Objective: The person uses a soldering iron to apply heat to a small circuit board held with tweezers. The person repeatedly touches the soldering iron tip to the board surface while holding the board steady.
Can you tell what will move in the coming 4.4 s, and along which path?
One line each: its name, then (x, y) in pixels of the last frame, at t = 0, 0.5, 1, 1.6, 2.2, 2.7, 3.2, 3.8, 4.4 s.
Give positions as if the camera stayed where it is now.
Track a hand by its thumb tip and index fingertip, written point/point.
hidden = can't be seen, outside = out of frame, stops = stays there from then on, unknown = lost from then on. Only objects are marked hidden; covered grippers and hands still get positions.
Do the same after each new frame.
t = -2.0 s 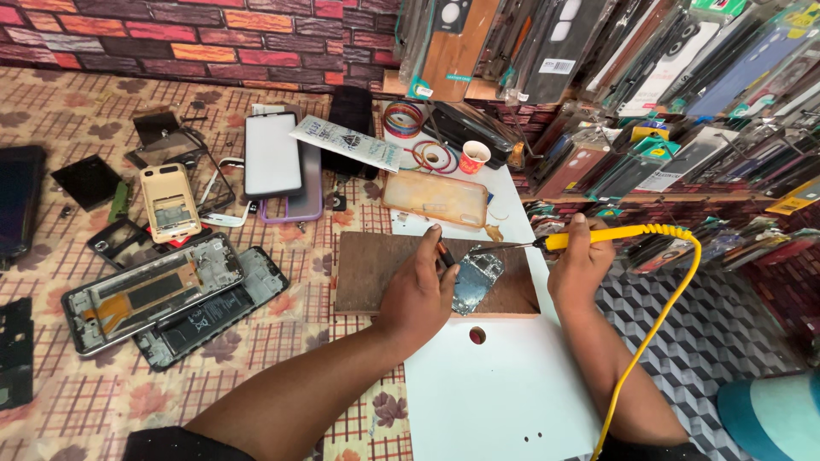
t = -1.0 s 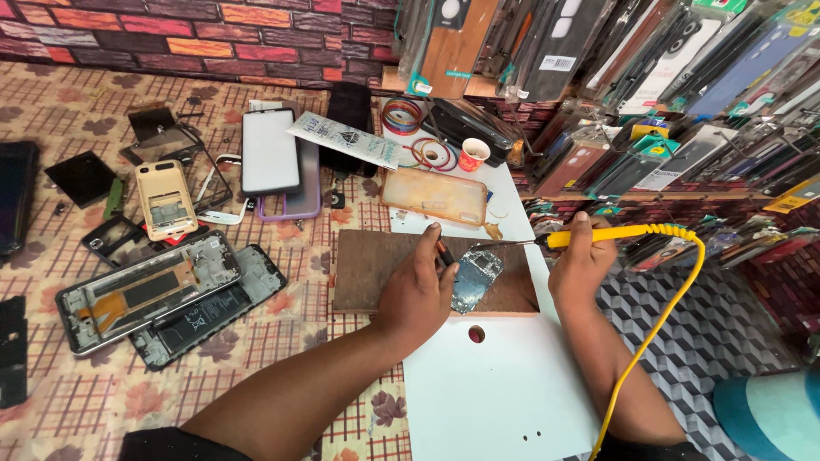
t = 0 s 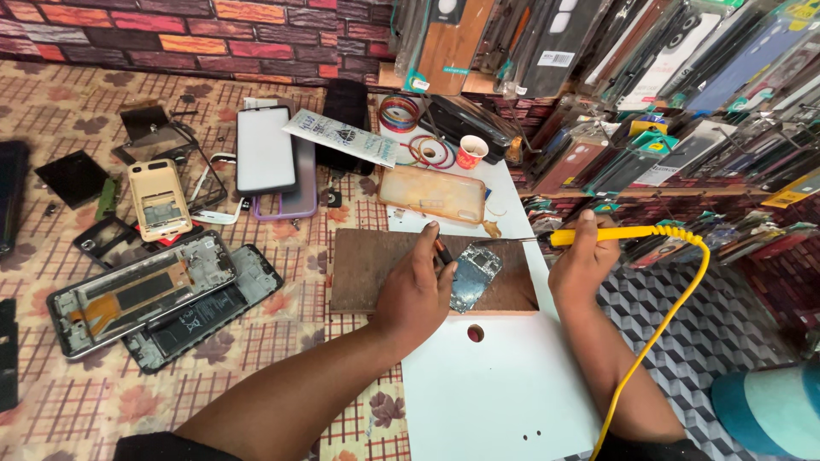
right hand: (589, 217)/(576, 231) (586, 217)/(576, 235) (581, 220)/(571, 239) (591, 213)/(579, 230) (583, 219)/(572, 237) (603, 218)/(590, 232) (587, 216)/(576, 236) (574, 232)/(571, 242) (585, 225)/(572, 241)

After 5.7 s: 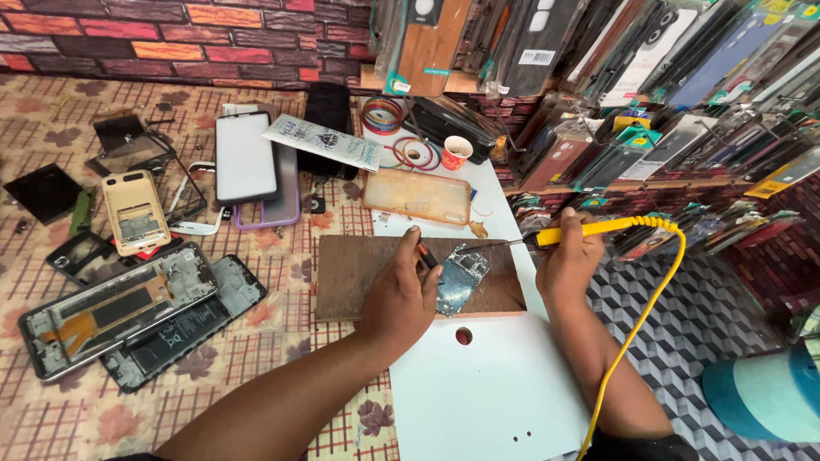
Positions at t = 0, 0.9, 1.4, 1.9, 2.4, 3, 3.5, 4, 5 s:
yellow soldering iron: (557, 234) (548, 236) (546, 236) (539, 256) (549, 230) (547, 231) (548, 238) (553, 236) (556, 237)
right hand: (570, 213)/(562, 229) (558, 214)/(553, 230) (555, 214)/(548, 229) (546, 236)/(543, 249) (556, 209)/(553, 225) (554, 208)/(551, 225) (555, 219)/(550, 234) (560, 215)/(559, 232) (563, 216)/(560, 231)

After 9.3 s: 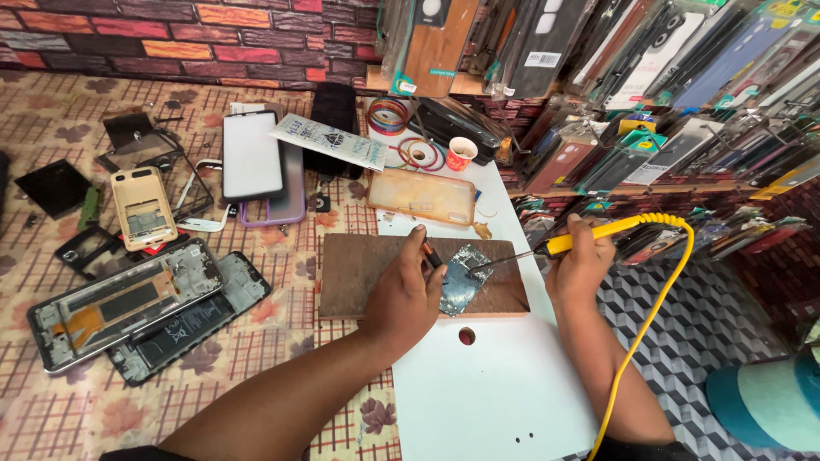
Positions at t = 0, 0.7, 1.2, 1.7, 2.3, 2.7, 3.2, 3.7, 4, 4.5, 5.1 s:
yellow soldering iron: (568, 242) (563, 258) (574, 250) (568, 248) (557, 276) (568, 244) (572, 243) (572, 243) (560, 277) (574, 250) (572, 251)
right hand: (575, 218)/(576, 236) (572, 236)/(569, 249) (585, 227)/(582, 241) (578, 225)/(575, 241) (564, 254)/(562, 267) (577, 221)/(572, 236) (580, 222)/(580, 239) (578, 221)/(575, 239) (564, 258)/(565, 271) (582, 226)/(579, 242) (580, 228)/(577, 244)

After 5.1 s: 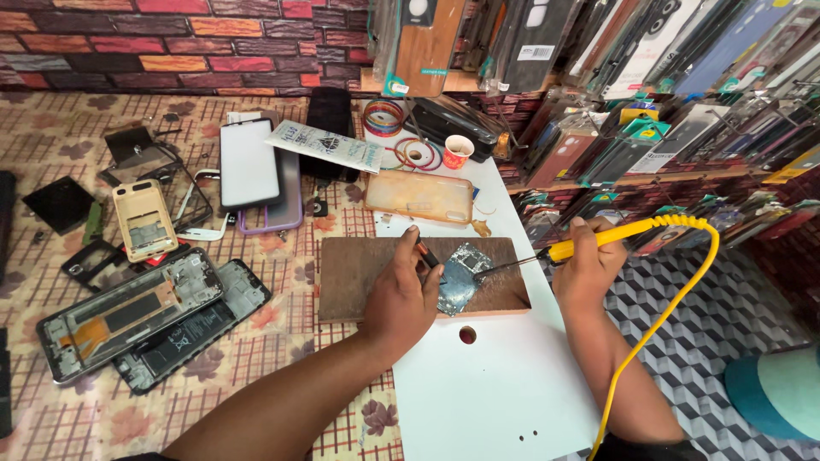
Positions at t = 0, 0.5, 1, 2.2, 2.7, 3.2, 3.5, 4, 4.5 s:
yellow soldering iron: (571, 247) (554, 288) (581, 250) (570, 254) (577, 264) (582, 251) (577, 251) (574, 249) (555, 295)
right hand: (578, 223)/(576, 240) (553, 268)/(559, 283) (592, 225)/(589, 243) (578, 229)/(575, 245) (591, 239)/(587, 252) (591, 226)/(589, 241) (584, 225)/(583, 242) (582, 224)/(582, 240) (554, 271)/(561, 285)

